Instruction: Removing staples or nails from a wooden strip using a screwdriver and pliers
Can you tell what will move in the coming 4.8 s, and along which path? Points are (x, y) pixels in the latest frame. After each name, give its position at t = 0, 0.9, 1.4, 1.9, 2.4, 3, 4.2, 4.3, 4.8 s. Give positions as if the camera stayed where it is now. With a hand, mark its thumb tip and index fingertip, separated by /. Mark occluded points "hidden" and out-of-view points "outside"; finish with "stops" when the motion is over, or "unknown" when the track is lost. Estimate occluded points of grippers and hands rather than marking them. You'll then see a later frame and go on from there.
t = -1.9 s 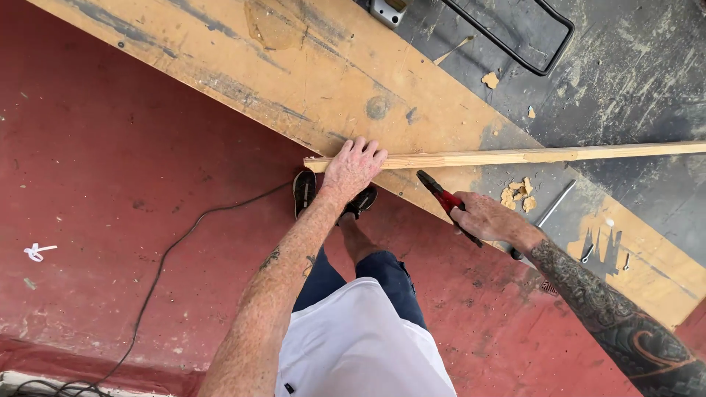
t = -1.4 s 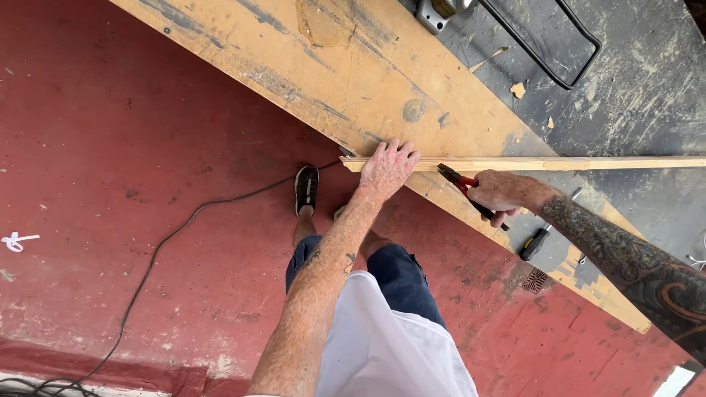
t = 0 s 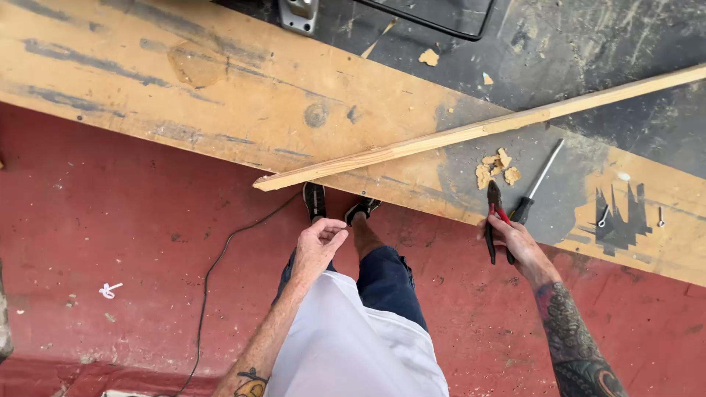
long wooden strip: (480, 129) (480, 129) (480, 129) (480, 129) (460, 133) (400, 144) stops
red and black pliers: (498, 216) (542, 220) (546, 221) (573, 194) (546, 213) stops
black-handled flathead screwdriver: (533, 192) (533, 192) (533, 192) (533, 192) (494, 220) (367, 217) (367, 208) stops
left hand: (346, 234)/(345, 225) (509, 170)/(501, 176) (494, 174)/(497, 161) (436, 201)/(443, 197) (340, 176)/(327, 155) (350, 167)/(342, 151) (342, 169)/(336, 153) stops
right hand: (484, 214)/(483, 225) (538, 223)/(520, 233) (545, 223)/(534, 226) (547, 205)/(575, 196) (488, 246)/(498, 220) (363, 247)/(369, 221) (363, 231)/(365, 206) (360, 234)/(363, 208) (365, 235)/(367, 211)

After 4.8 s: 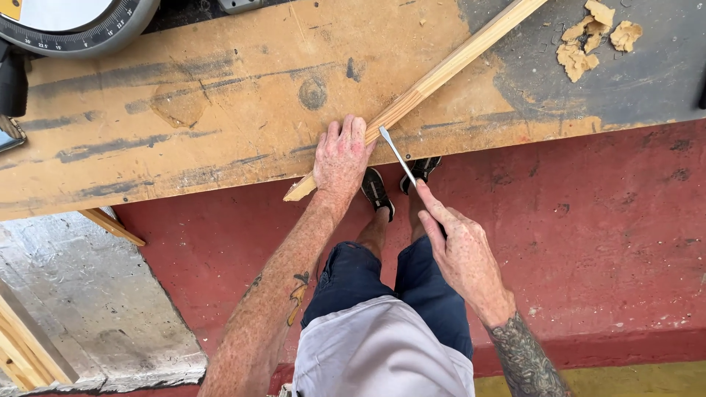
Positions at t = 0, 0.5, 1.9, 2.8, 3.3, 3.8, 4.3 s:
black-handled flathead screwdriver: (414, 182) (406, 179) (431, 165) (419, 177) (415, 177) (410, 163) (469, 164)
right hand: (423, 214)/(415, 183) (414, 213)/(412, 183) (448, 195)/(435, 167) (434, 202)/(424, 176) (427, 207)/(420, 180) (424, 185)/(416, 161) (462, 190)/(481, 162)

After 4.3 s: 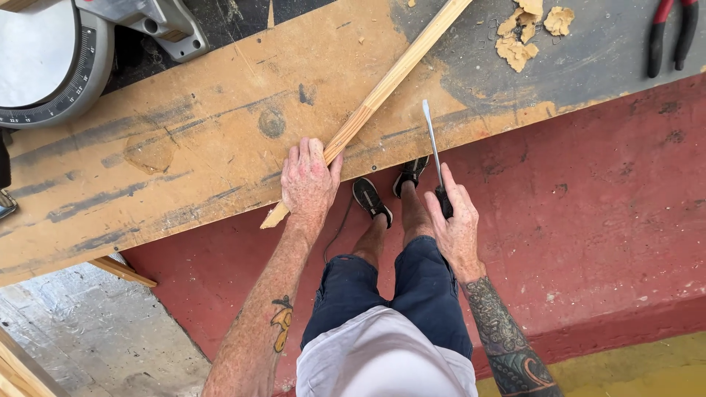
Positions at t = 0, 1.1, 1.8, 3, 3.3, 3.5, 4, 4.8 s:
long wooden strip: (384, 89) (452, 38) (456, 30) (474, 13) (468, 27) (475, 17) (465, 21) (406, 61)
red and black pliers: (674, 20) (627, 50) (351, 160) (380, 140) (422, 155) (483, 160) (579, 81) (618, 85)
black-handled flathead screwdriver: (437, 165) (406, 108) stops
left hand: (342, 154)/(320, 154) (345, 165)/(317, 162) (361, 155)/(328, 142) (373, 150)/(344, 138) (370, 153)/(342, 143) (363, 152)/(335, 142) (349, 165)/(317, 159) (546, 36)/(534, 38)
right hand: (432, 192)/(444, 163) (601, 51)/(593, 51) (342, 162)/(365, 170) (372, 157)/(387, 160) (411, 173)/(431, 167) (451, 178)/(503, 187) (551, 75)/(561, 102) (605, 73)/(601, 114)

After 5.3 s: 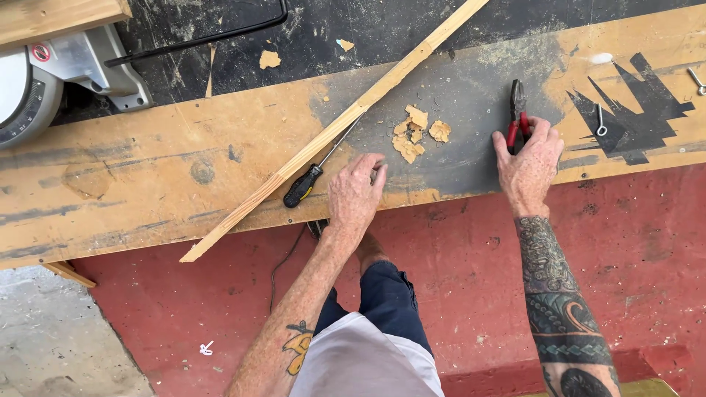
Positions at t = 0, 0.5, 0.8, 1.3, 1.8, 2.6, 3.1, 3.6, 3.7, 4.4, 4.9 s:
long wooden strip: (336, 127) (336, 127) (336, 127) (321, 147) (325, 148) (334, 148) (334, 147) (332, 147) stops
red and black pliers: (518, 121) (483, 149) stops
black-handled flathead screwdriver: (320, 165) (320, 165) (320, 165) (338, 175) (263, 265) (249, 270) (244, 273) (243, 270) (244, 269) (264, 266) (284, 254)
left hand: (383, 166)/(383, 159) (311, 200)/(310, 182) (326, 236)/(322, 224) (262, 211)/(243, 201) (270, 218)/(242, 202) (269, 207)/(244, 200) stops
right hand: (497, 136)/(527, 123) (337, 193)/(342, 185) (333, 188)/(338, 186) (329, 181)/(340, 171) (271, 288)/(272, 263) (255, 287)/(260, 262) (249, 284)/(255, 257) (248, 287)/(257, 259) (247, 285)/(256, 256) (268, 282)/(267, 259) (297, 272)/(291, 253)

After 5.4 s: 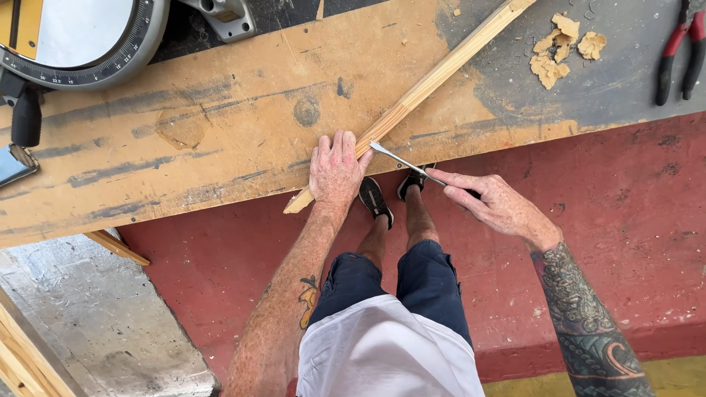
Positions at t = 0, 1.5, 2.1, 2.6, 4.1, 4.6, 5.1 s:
long wooden strip: (424, 87) (418, 88) (419, 88) (418, 92) (525, 11) (505, 37) (522, 19)
red and black pliers: (683, 43) (683, 43) (683, 43) (683, 43) (700, 29) (518, 115) (373, 168)
black-handled flathead screwdriver: (429, 176) (423, 176) (407, 185) (396, 185) (667, 44) stops
left hand: (373, 152)/(349, 147) (377, 147)/(348, 147) (375, 147)/(348, 147) (369, 151)/(345, 149) (374, 155)/(354, 149) (383, 156)/(366, 147) (393, 145)/(377, 137)
right hand: (448, 186)/(425, 170) (434, 192)/(418, 167) (416, 204)/(406, 180) (398, 195)/(390, 196) (669, 44)/(697, 38) (531, 115)/(524, 117) (415, 150)/(434, 159)

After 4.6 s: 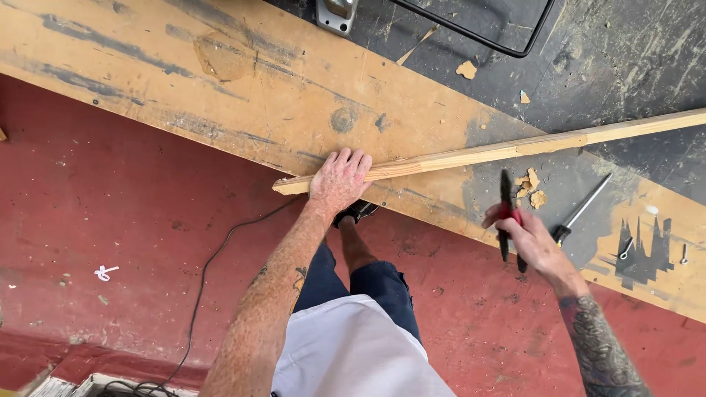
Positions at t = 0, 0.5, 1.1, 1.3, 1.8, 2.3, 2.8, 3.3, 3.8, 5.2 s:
long wooden strip: (491, 152) (508, 149) (509, 150) (511, 151) (540, 142) (500, 136) (500, 136) (500, 136) (500, 132) (522, 125)
red and black pliers: (509, 215) (408, 197) (399, 187) (395, 224) (515, 243) (554, 234) (626, 235) (606, 240) (650, 220) (700, 192)
black-handled flathead screwdriver: (572, 219) (572, 219) (572, 219) (572, 219) (572, 219) (572, 219) (572, 219) (572, 219) (572, 219) (633, 172)
left hand: (369, 184)/(362, 169) (379, 179)/(373, 167) (387, 186)/(376, 168) (386, 180)/(377, 172) (374, 185)/(362, 169) (494, 202)/(489, 205) (543, 198)/(534, 192) (533, 191)/(536, 185) (540, 157)/(545, 135) (511, 147)/(504, 119)
right hand: (496, 217)/(488, 215) (415, 197)/(419, 210) (398, 189)/(413, 206) (392, 226)/(413, 247) (499, 230)/(507, 266) (519, 229)/(515, 252) (561, 229)/(555, 255) (572, 242)/(557, 242) (607, 223)/(646, 218) (646, 198)/(637, 173)

